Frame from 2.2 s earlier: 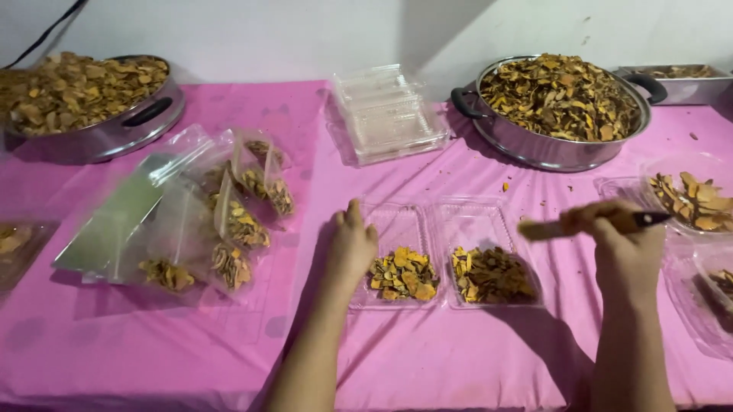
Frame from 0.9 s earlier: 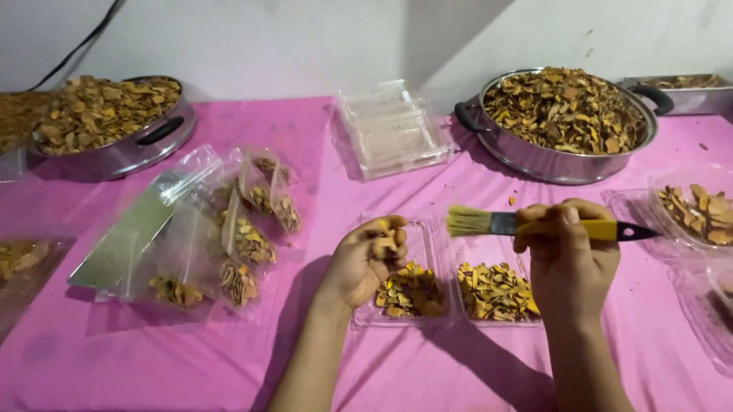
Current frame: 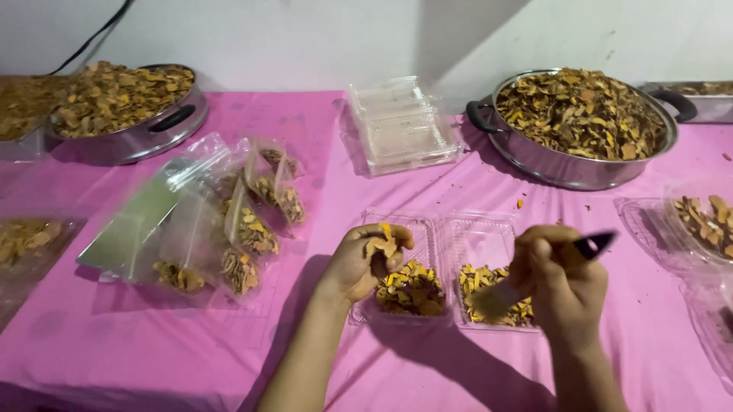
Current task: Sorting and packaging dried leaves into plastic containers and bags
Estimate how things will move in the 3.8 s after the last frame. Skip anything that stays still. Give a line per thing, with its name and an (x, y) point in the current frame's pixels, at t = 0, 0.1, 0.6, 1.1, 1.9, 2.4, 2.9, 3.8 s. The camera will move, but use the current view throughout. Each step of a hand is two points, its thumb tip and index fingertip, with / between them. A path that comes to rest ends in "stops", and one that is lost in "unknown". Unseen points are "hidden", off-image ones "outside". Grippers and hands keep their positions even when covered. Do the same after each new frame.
yellow-handled paintbrush: (544, 275) (504, 263) (469, 202) (484, 204) (614, 215) (646, 234) (663, 255) (680, 278)
branched dried leaf piece: (381, 243) (387, 244) (405, 208) (379, 195) (168, 37) (125, 79) (131, 80) (142, 96)
left hand: (394, 239)/(408, 235) (396, 246)/(411, 238) (388, 216)/(396, 228) (376, 219)/(374, 217) (200, 76)/(188, 79) (153, 105)/(152, 113) (158, 108)/(154, 114) (165, 112)/(163, 113)
right hand: (520, 252)/(513, 257) (478, 257)/(472, 256) (430, 211)/(423, 196) (445, 204)/(442, 189) (560, 196)/(560, 183) (591, 215)/(583, 199) unknown

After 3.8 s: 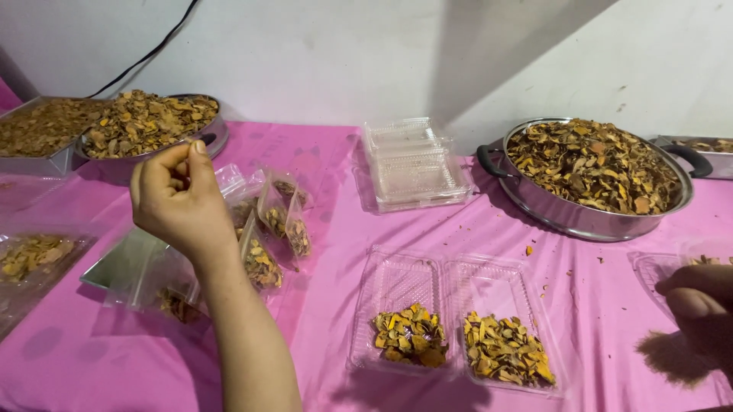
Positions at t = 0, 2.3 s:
yellow-handled paintbrush: (701, 347) (660, 309)
branched dried leaf piece: (174, 133) (318, 130)
left hand: (193, 148)/(191, 149) (303, 156)/(297, 154)
right hand: (673, 289)/(660, 296) (714, 238)/(649, 231)

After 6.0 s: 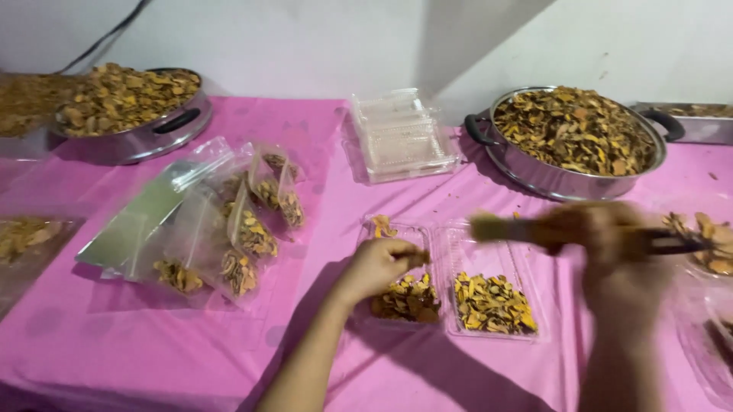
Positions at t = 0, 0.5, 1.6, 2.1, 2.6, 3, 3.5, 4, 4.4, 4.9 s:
yellow-handled paintbrush: (586, 235) (468, 286) (520, 277) (502, 284) (500, 284) (473, 281) (485, 279) (504, 274) (484, 277) (505, 278)
small dried leaf piece: (421, 257) (414, 237) hidden hidden hidden hidden hidden hidden hidden hidden
small dried leaf piece: hidden hidden hidden hidden hidden hidden hidden (414, 275) (415, 246) hidden
left hand: (415, 265)/(425, 259) (413, 247)/(418, 235) (404, 285)/(410, 291) (414, 253)/(419, 241) (390, 243)/(393, 230) (398, 252)/(393, 244) (409, 275)/(398, 270) (416, 269)/(419, 272) (411, 250)/(418, 246) (409, 291)/(414, 277)
right hand: (607, 211)/(570, 223) (476, 277)/(464, 274) (524, 254)/(505, 264) (502, 282)/(485, 278) (500, 268)/(486, 272) (466, 265)/(463, 270) (480, 259)/(473, 266) (511, 260)/(493, 265) (493, 268)/(476, 274) (513, 262)/(494, 267)

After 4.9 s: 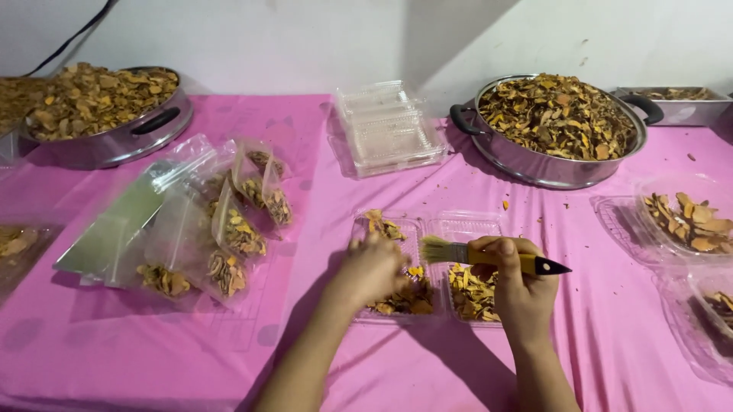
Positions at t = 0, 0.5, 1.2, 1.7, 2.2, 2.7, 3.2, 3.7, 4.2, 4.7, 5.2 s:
yellow-handled paintbrush: (495, 257) (498, 253) (495, 257) (508, 252) (479, 269) (494, 262) (500, 260) (500, 261) (475, 277) (491, 268) (502, 264)
small dried leaf piece: hidden hidden hidden (414, 264) (407, 235) hidden hidden hidden hidden hidden hidden
small dried leaf piece: hidden hidden hidden hidden hidden hidden hidden (414, 265) (408, 237) (400, 231) (400, 231)
left hand: (401, 277)/(406, 264) (411, 257)/(418, 255) (391, 238)/(391, 235) (407, 276)/(408, 275) (407, 240)/(406, 244) (401, 295)/(390, 285) (403, 291)/(393, 292) (413, 270)/(397, 282) (404, 246)/(413, 230) (401, 304)/(405, 285) (403, 271)/(401, 287)
right hand: (502, 242)/(484, 248) (510, 241)/(487, 246) (512, 233)/(494, 251) (527, 228)/(507, 247) (467, 255)/(453, 258) (501, 244)/(481, 250) (510, 241)/(489, 247) (514, 244)/(490, 251) (476, 257)/(462, 265) (495, 246)/(479, 260) (510, 241)/(493, 256)

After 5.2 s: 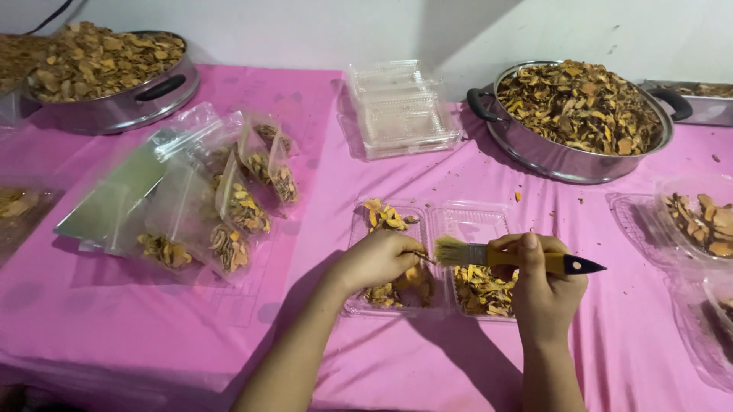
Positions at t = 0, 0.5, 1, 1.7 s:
yellow-handled paintbrush: (518, 259) (486, 261) (507, 265) (524, 255)
small dried leaf piece: (425, 256) (417, 241) hidden hidden
left hand: (412, 259)/(409, 275) (419, 249)/(411, 265) (394, 224)/(394, 212) (422, 250)/(418, 260)
right hand: (529, 235)/(509, 250) (497, 251)/(480, 256) (512, 245)/(492, 252) (536, 248)/(512, 252)

